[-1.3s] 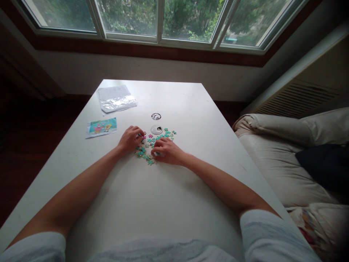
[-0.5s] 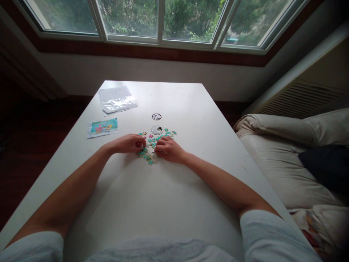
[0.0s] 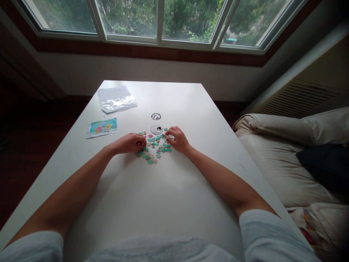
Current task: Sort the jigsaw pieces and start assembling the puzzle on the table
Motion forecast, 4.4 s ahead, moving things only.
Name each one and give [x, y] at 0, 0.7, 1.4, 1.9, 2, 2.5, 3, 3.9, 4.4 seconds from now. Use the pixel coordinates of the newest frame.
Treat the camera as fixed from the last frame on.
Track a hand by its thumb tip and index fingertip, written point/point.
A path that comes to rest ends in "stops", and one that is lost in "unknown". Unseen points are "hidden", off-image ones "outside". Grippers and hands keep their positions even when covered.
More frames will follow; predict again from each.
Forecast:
left hand: [143, 147]/[145, 149] [144, 147]/[149, 149] [148, 148]/[149, 149] [150, 149]/[150, 151] [150, 149]/[150, 152] [150, 149]/[151, 151] [152, 150]/[153, 152] [150, 146]/[151, 148] [145, 146]/[147, 147]
right hand: [165, 136]/[165, 138] [177, 128]/[177, 129] [174, 127]/[173, 128] stops

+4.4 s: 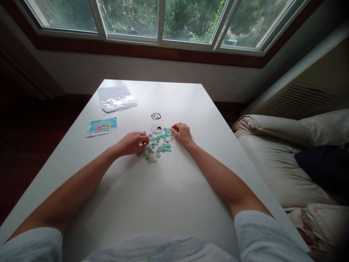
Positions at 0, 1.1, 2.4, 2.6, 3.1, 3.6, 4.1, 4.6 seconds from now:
left hand: [145, 146]/[147, 146] [144, 146]/[146, 147] [147, 148]/[147, 148] [147, 149]/[145, 148] [146, 147]/[146, 148] [135, 135]/[136, 134] [148, 147]/[151, 147] [149, 150]/[152, 149]

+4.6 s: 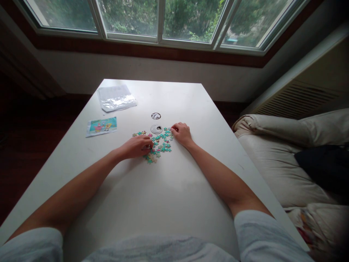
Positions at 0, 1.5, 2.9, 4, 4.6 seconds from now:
left hand: [149, 150]/[152, 150] [155, 146]/[156, 144] [134, 129]/[134, 128] [140, 132]/[142, 132] [146, 138]/[147, 134]
right hand: [172, 129]/[172, 130] [172, 129]/[171, 130] [160, 140]/[156, 136] [158, 141]/[158, 139] [175, 126]/[176, 126]

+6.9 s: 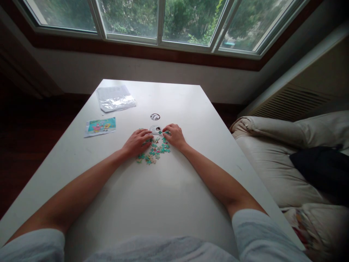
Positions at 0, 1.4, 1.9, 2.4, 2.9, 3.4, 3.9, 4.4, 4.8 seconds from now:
left hand: [151, 143]/[155, 138] [153, 152]/[155, 135] [148, 136]/[151, 130] [147, 146]/[149, 144] [151, 146]/[154, 144] stops
right hand: [164, 134]/[163, 132] [158, 147]/[160, 132] [158, 145]/[157, 135] [159, 144]/[157, 135] [160, 138]/[158, 131] [162, 135]/[162, 131] stops

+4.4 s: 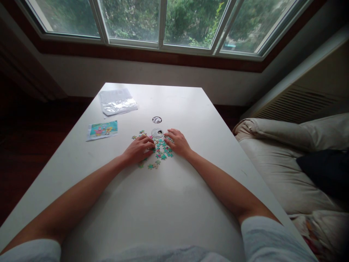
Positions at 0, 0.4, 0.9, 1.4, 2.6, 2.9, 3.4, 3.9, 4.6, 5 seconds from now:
left hand: [153, 151]/[156, 149] [153, 151]/[156, 148] [152, 154]/[154, 152] [149, 147]/[151, 145] [150, 148]/[150, 149] [150, 150]/[151, 148] [151, 148]/[150, 150] [152, 148]/[151, 147] [152, 151]/[152, 149] [148, 148]/[150, 147]
right hand: [165, 140]/[164, 135] [165, 140]/[164, 135] [164, 143]/[162, 139] [163, 148]/[162, 148] [159, 156]/[161, 151] [163, 155]/[162, 152] [163, 154]/[162, 152] [164, 144]/[163, 144] [160, 149]/[161, 147] [159, 152]/[158, 151]

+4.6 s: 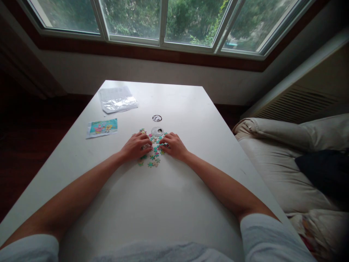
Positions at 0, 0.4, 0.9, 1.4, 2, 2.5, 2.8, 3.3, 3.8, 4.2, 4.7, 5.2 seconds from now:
left hand: [152, 149]/[152, 147] [148, 146]/[150, 145] [148, 147]/[149, 146] [147, 146]/[146, 146] [147, 145]/[145, 148] [141, 162]/[138, 162] [142, 159]/[140, 160] [147, 145]/[145, 146] [150, 147]/[150, 145] [152, 149]/[151, 149] [150, 149]/[152, 149] [146, 147]/[148, 147]
right hand: [160, 147]/[160, 145] [159, 151]/[158, 149] [159, 159]/[158, 157] [160, 158]/[159, 158] [157, 165]/[159, 163] [155, 163]/[159, 162] [156, 160]/[159, 161] [156, 157]/[159, 158] [161, 143]/[163, 144] [159, 143]/[161, 144] [159, 145]/[161, 145] [156, 153]/[153, 152]

